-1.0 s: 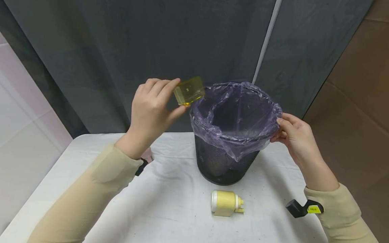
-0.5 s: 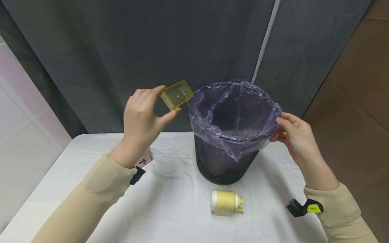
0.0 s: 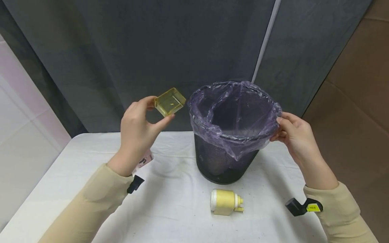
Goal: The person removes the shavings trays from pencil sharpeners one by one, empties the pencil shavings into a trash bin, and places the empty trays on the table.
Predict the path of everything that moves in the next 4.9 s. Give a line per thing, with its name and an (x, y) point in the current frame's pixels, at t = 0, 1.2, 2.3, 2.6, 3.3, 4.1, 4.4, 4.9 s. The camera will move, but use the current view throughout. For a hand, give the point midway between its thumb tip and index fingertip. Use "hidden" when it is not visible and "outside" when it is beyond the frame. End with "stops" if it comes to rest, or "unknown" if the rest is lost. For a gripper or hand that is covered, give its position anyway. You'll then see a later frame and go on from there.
yellow transparent shavings tray: (170, 102) (169, 132) (173, 151) (173, 158) (174, 167) (173, 171) (171, 171) (170, 172)
left hand: (157, 109) (157, 138) (160, 158) (160, 165) (161, 173) (160, 176) (159, 176) (157, 176)

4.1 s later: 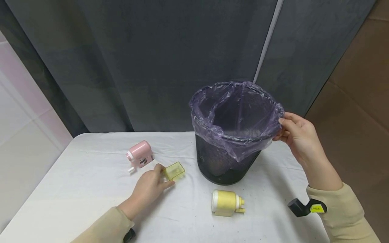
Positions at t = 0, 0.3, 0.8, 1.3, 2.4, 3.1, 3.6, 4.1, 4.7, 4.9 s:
left hand: (161, 177) (160, 176) (158, 176) (158, 179) (149, 159) (139, 148) (134, 147) (133, 148) stops

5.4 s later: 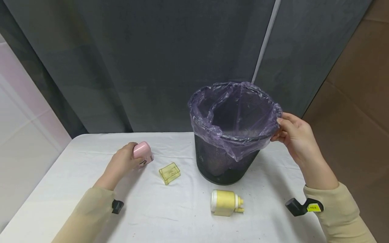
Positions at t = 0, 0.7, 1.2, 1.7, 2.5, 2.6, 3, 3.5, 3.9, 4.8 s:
pink pencil sharpener: (142, 153) (143, 154) (147, 155) (150, 156) (157, 157) (158, 158) (162, 162) (169, 168) (174, 170) (187, 175)
left hand: (133, 152) (134, 152) (139, 152) (143, 153) (150, 156) (151, 157) (155, 160) (162, 166) (168, 169) (181, 174)
right hand: (265, 118) (265, 118) (265, 118) (265, 117) (277, 119) (279, 120) (281, 128) (278, 145) (260, 158) (228, 177)

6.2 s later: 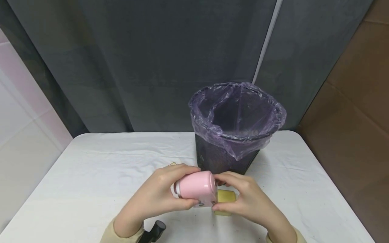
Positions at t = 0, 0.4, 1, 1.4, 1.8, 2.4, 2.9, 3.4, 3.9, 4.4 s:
pink pencil sharpener: (197, 188) (198, 189) (198, 189) (198, 190) (198, 190) (197, 190) (196, 190) (195, 190) (193, 190) (188, 186)
right hand: (204, 192) (204, 194) (205, 195) (205, 195) (205, 196) (205, 195) (205, 196) (206, 195) (206, 196) (211, 191)

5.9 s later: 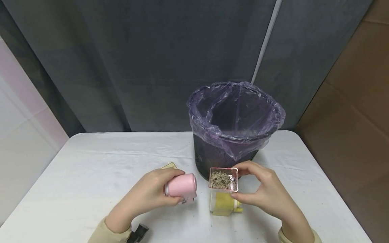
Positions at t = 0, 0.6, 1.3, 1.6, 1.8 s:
pink pencil sharpener: (181, 188) (181, 195) (181, 198) stops
left hand: (176, 187) (174, 193) (173, 196) stops

